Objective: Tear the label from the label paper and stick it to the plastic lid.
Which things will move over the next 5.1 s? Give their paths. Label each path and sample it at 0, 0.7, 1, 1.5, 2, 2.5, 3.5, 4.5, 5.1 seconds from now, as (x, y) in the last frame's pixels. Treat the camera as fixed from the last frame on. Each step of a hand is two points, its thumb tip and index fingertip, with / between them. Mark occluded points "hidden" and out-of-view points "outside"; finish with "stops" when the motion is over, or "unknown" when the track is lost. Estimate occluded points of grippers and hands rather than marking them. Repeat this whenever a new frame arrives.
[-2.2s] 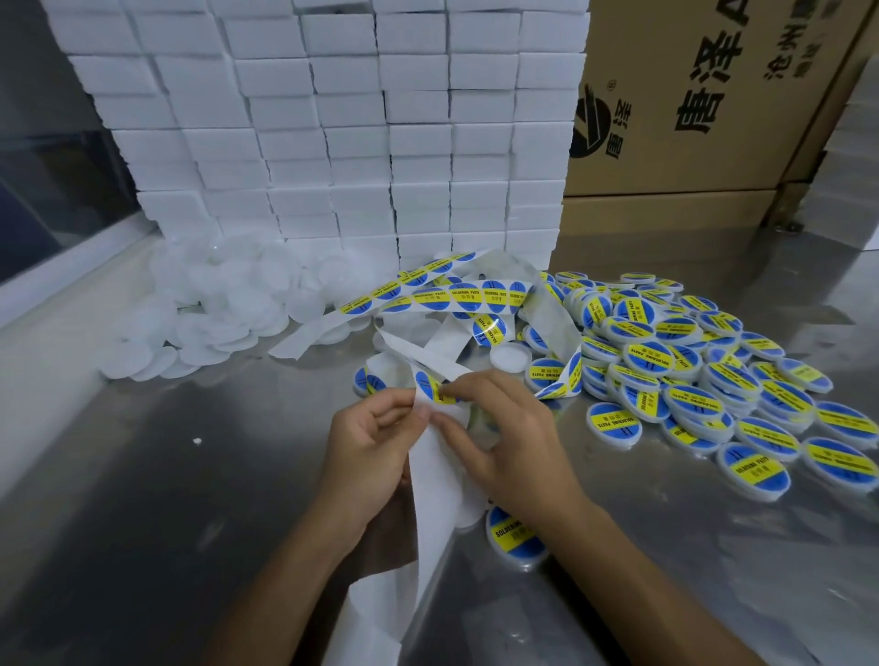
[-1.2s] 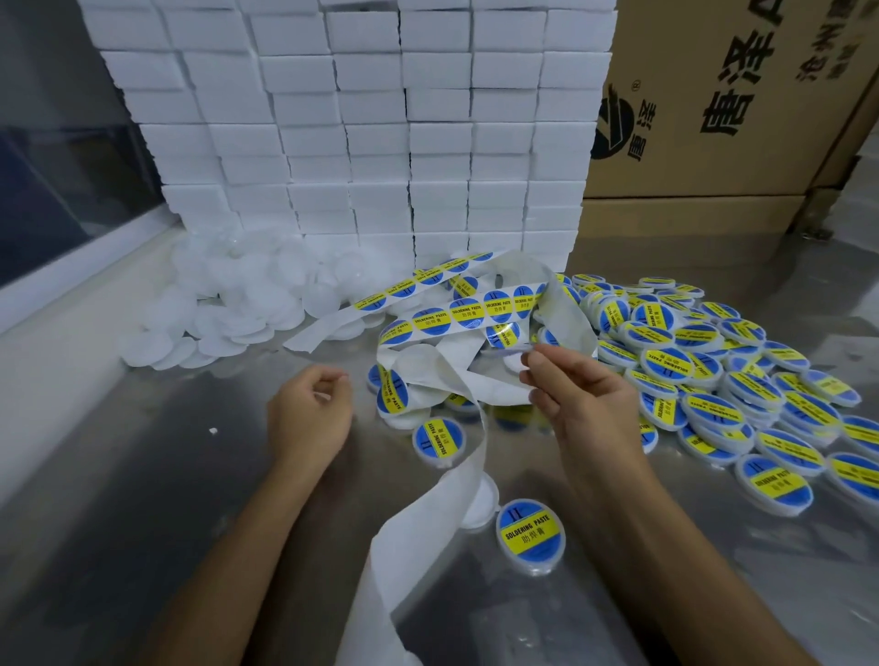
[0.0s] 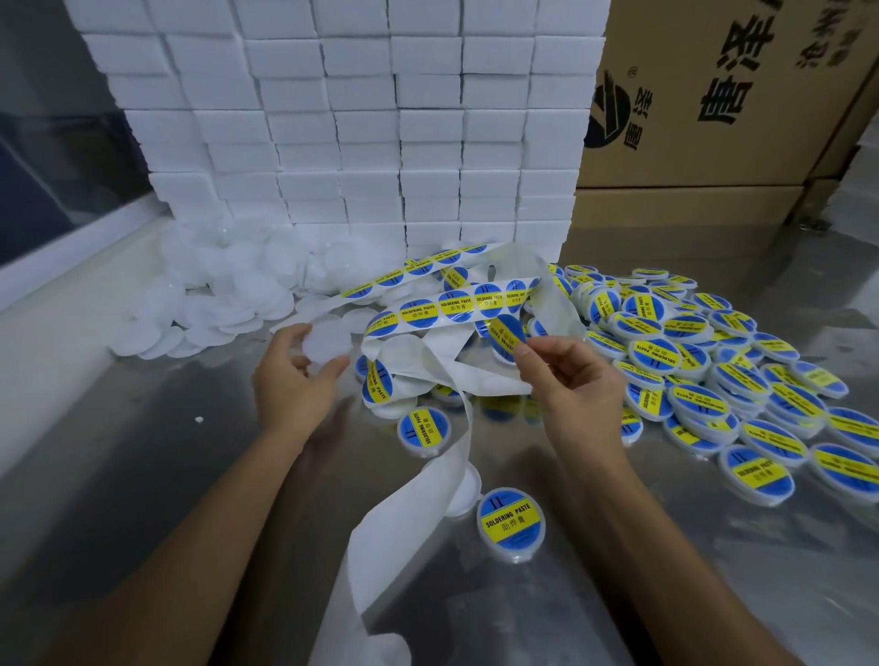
round blue and yellow label: (505, 336) (477, 315) (473, 318) (473, 323) (474, 350) (435, 383) (438, 388) (443, 390) (448, 391)
round translucent plastic lid: (327, 342) (406, 365) (418, 373) (423, 371) (414, 376) (425, 384) (435, 387) (438, 390) (444, 391)
left hand: (343, 352)/(312, 325) (423, 387)/(387, 332) (436, 403)/(407, 347) (409, 392)/(408, 367) (400, 393)/(403, 376) (417, 397)/(417, 377) (434, 406)/(425, 382) (438, 406)/(448, 360) (432, 403)/(447, 364)
right hand: (516, 346)/(525, 342) (452, 372)/(492, 338) (449, 380)/(487, 339) (456, 380)/(488, 344) (497, 353)/(497, 350) (462, 380)/(465, 374) (460, 385)/(465, 378) (464, 377)/(457, 362) (432, 397)/(451, 359)

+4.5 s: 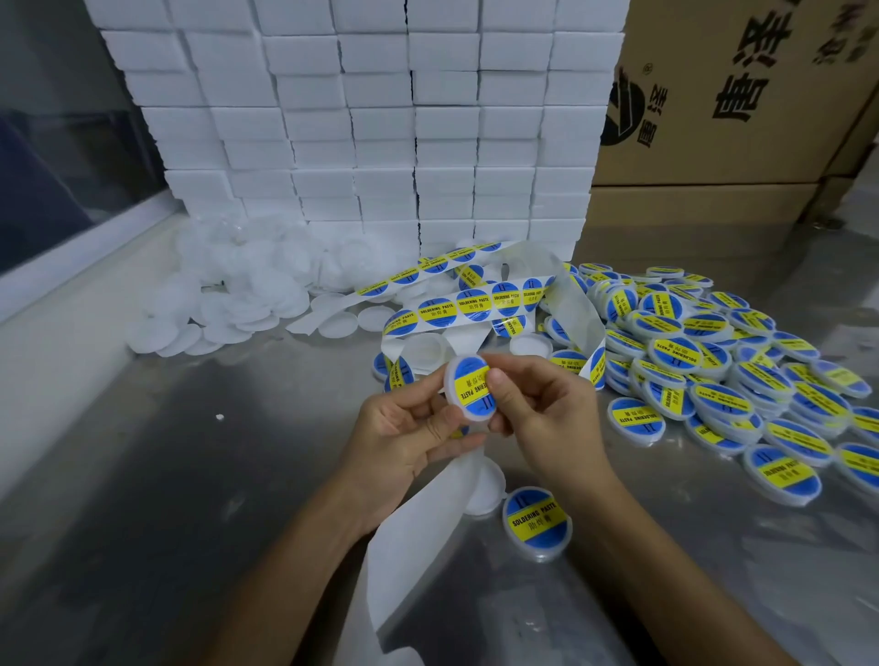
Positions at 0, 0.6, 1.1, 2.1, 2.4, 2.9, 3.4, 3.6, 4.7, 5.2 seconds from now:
long white label backing strip: (461, 470) (461, 470) (461, 470) (461, 470) (461, 470) (461, 470) (461, 470) (473, 421) (457, 411) (448, 418)
round blue and yellow label: (474, 389) (481, 390) (448, 394) (467, 384) (481, 377) (666, 351) stops
round translucent plastic lid: (470, 389) (477, 389) (448, 393) (466, 384) (479, 377) (666, 352) stops
round blue and yellow label: hidden hidden hidden hidden hidden (400, 378) (400, 378) (400, 378) (439, 363) (439, 372)
left hand: (467, 405)/(474, 359) (460, 402)/(474, 363) (419, 380)/(440, 372) (446, 399)/(441, 379) (453, 393)/(447, 380) (437, 405)/(429, 419) (496, 453)/(471, 443) (481, 455)/(461, 463) (437, 379)/(447, 390) (441, 394)/(436, 422)
right hand: (489, 376)/(481, 361) (459, 396)/(476, 358) (457, 400)/(459, 355) (455, 402)/(479, 347) (459, 403)/(484, 352) (651, 356)/(669, 358) (609, 352)/(608, 347) (502, 385)/(495, 368) (467, 399)/(462, 382) (467, 396)/(464, 386)

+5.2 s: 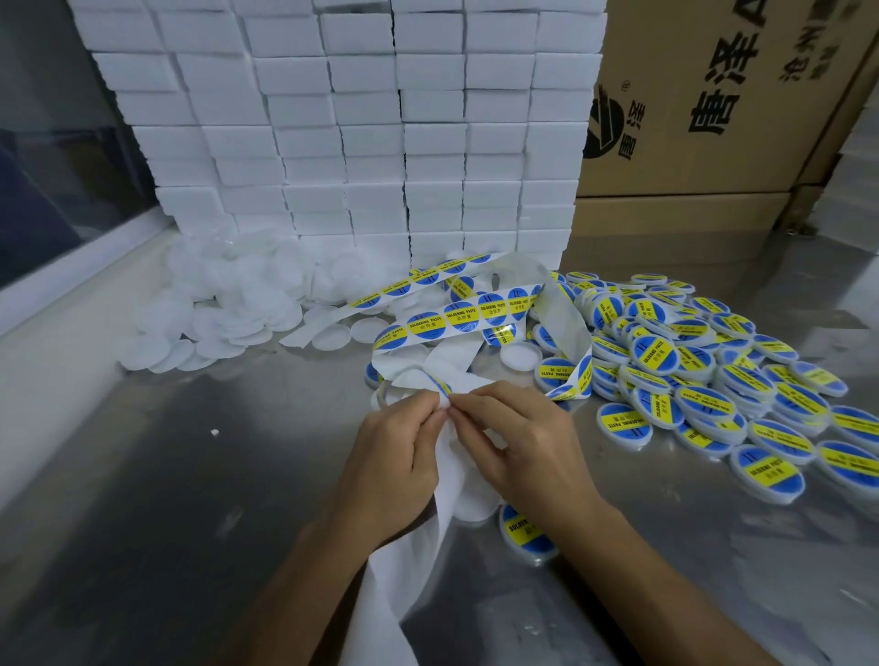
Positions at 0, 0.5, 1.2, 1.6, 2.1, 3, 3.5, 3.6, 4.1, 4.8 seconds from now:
long white label backing strip: (445, 426) (450, 425) (471, 433) stops
round blue and yellow label: (434, 382) (441, 387) (518, 357) (508, 354) (519, 340) (509, 322) (488, 326) (483, 332) (488, 352) (458, 385)
round translucent plastic lid: (330, 336) (330, 336) (330, 336) (330, 336) (339, 337) (350, 370) (443, 383) (447, 384) (439, 380) (452, 384)
left hand: (436, 403)/(432, 431) (437, 409)/(428, 438) (353, 411)/(378, 408) (321, 408)/(324, 389) (337, 356)/(331, 335) (319, 367)/(327, 369) (404, 366)/(417, 370) (411, 370)/(424, 373) (422, 392)/(416, 378) (436, 396)/(429, 381)
right hand: (461, 404)/(458, 395) (474, 398)/(475, 401) (542, 364)/(538, 358) (524, 374)/(530, 352) (532, 362)/(534, 360) (492, 380)/(512, 339) (471, 391)/(495, 348) (473, 392)/(493, 355) (502, 370)/(504, 368) (482, 390)/(480, 387)

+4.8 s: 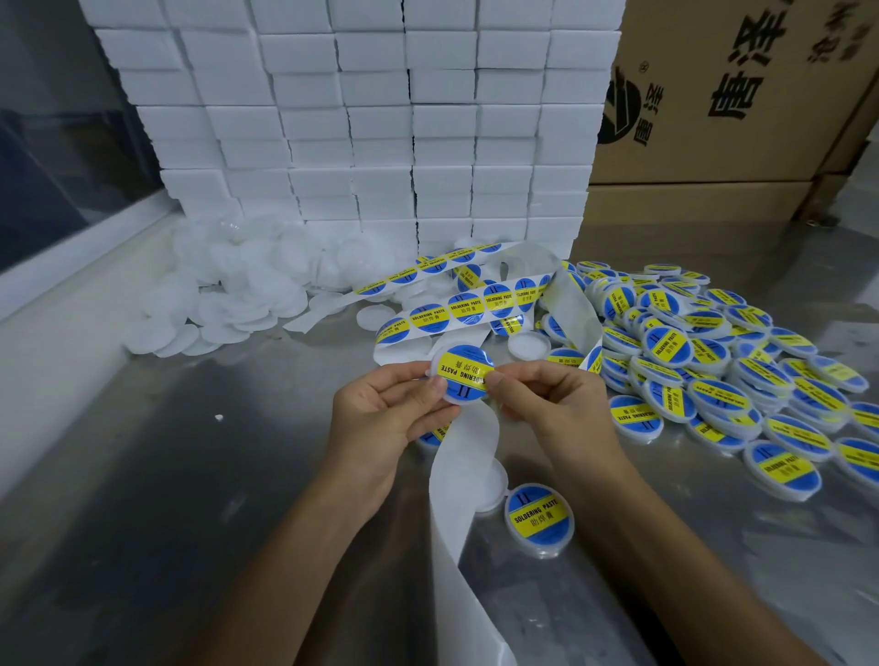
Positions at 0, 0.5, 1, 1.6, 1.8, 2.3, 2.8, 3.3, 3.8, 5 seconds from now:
long white label backing strip: (472, 433) (472, 433) (472, 433) (472, 433) (472, 433) (472, 433) (472, 433) (472, 433) (470, 423) (419, 424)
round blue and yellow label: (464, 373) (465, 377) (472, 378) (479, 372) (480, 370) (490, 381) (473, 381) (472, 398) (544, 345) hidden
round translucent plastic lid: (459, 372) (462, 375) (469, 376) (479, 371) (480, 369) (490, 380) (474, 381) (474, 397) (544, 345) hidden
round blue and yellow label: hidden hidden hidden hidden hidden hidden hidden hidden (424, 373) (381, 361)
left hand: (442, 385)/(435, 369) (453, 385)/(445, 369) (457, 392)/(449, 372) (468, 396)/(476, 353) (466, 394)/(472, 351) (463, 406)/(472, 364) (443, 382)/(452, 364) (448, 378)/(452, 373) (449, 373)/(451, 393) (409, 367)/(408, 389)
right hand: (489, 379)/(487, 376) (478, 384)/(479, 377) (483, 379)/(493, 381) (493, 373)/(494, 346) (485, 372)/(492, 344) (471, 381)/(493, 347) (476, 392)/(479, 344) (472, 387)/(481, 364) (530, 360)/(553, 339) (439, 443)/(423, 408)

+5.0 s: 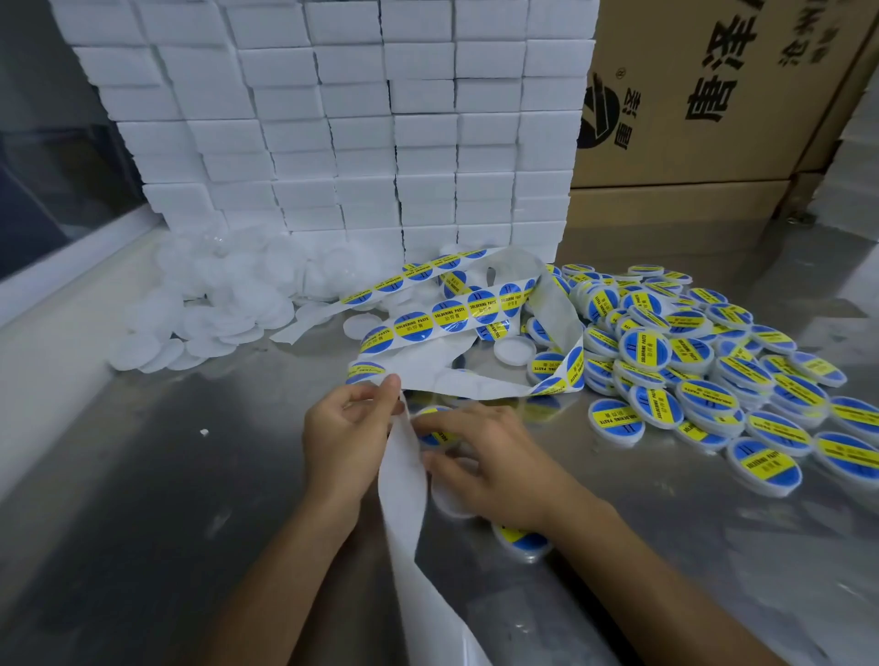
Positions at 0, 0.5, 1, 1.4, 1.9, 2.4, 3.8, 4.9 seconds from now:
long white label backing strip: (402, 433) (418, 408) (438, 411) (437, 409) (433, 452) stops
round blue and yellow label: (365, 371) (391, 373) (414, 385) (491, 363) (498, 344) (507, 342) (497, 351) (452, 379)
round translucent plastic lid: (363, 325) (363, 325) (363, 325) (363, 325) (363, 325) (364, 327) (327, 372) (441, 376)
left hand: (394, 376)/(393, 397) (417, 406)/(425, 400) (439, 412)/(430, 423) (429, 422)/(434, 429) (326, 372)/(336, 358) (347, 337)/(355, 333) (322, 382)/(314, 364) (433, 390)/(421, 374)
right hand: (424, 451)/(408, 416) (445, 418)/(433, 394) (453, 403)/(453, 401) (516, 366)/(513, 366) (521, 356)/(523, 339) (525, 348)/(530, 334) (514, 362)/(515, 360) (477, 378)/(499, 366)

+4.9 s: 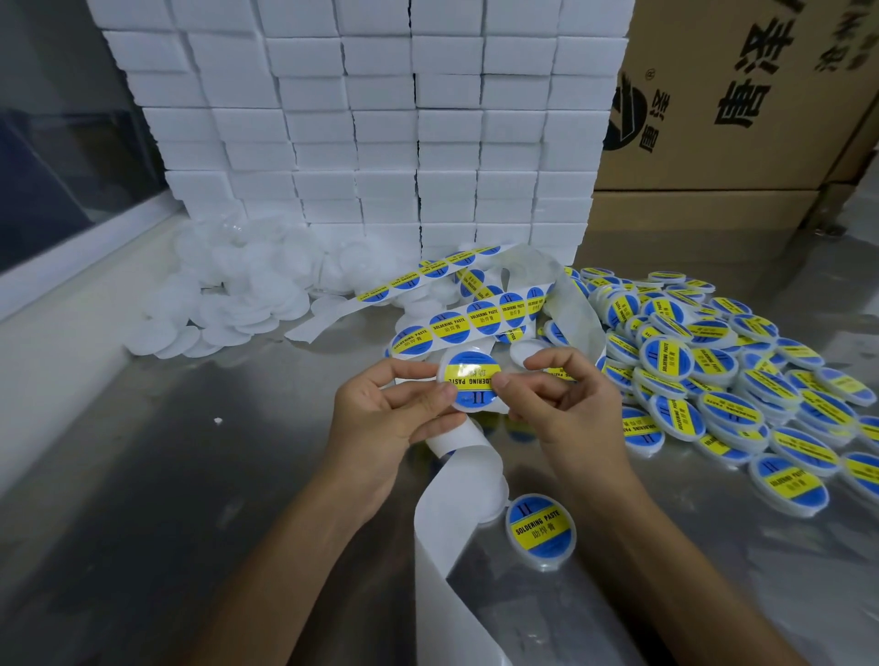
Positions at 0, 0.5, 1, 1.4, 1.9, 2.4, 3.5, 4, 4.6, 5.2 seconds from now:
long white label backing strip: (460, 442) (460, 442) (460, 442) (460, 442) (460, 442) (460, 442) (460, 442) (449, 435) (430, 422) (457, 422)
round blue and yellow label: (472, 380) (471, 382) (478, 385) (484, 375) (485, 379) (492, 405) (476, 394) (618, 363) (673, 376) hidden
round translucent plastic lid: (466, 378) (467, 379) (474, 383) (477, 374) (479, 378) (489, 405) (474, 394) (618, 365) (674, 378) hidden
left hand: (452, 390)/(439, 373) (457, 391)/(438, 375) (472, 403)/(461, 369) (487, 404)/(487, 359) (479, 395)/(485, 361) (474, 396)/(494, 376) (454, 379)/(454, 374) (449, 401)/(427, 385) (417, 403)/(412, 372) (439, 422)/(447, 349)
right hand: (499, 380)/(520, 369) (490, 386)/(516, 375) (489, 382)/(512, 386) (481, 385)/(479, 353) (477, 391)/(480, 355) (508, 364)/(510, 399) (448, 420)/(472, 363) (592, 367)/(611, 358) (655, 365)/(667, 365) (495, 372)/(468, 381)

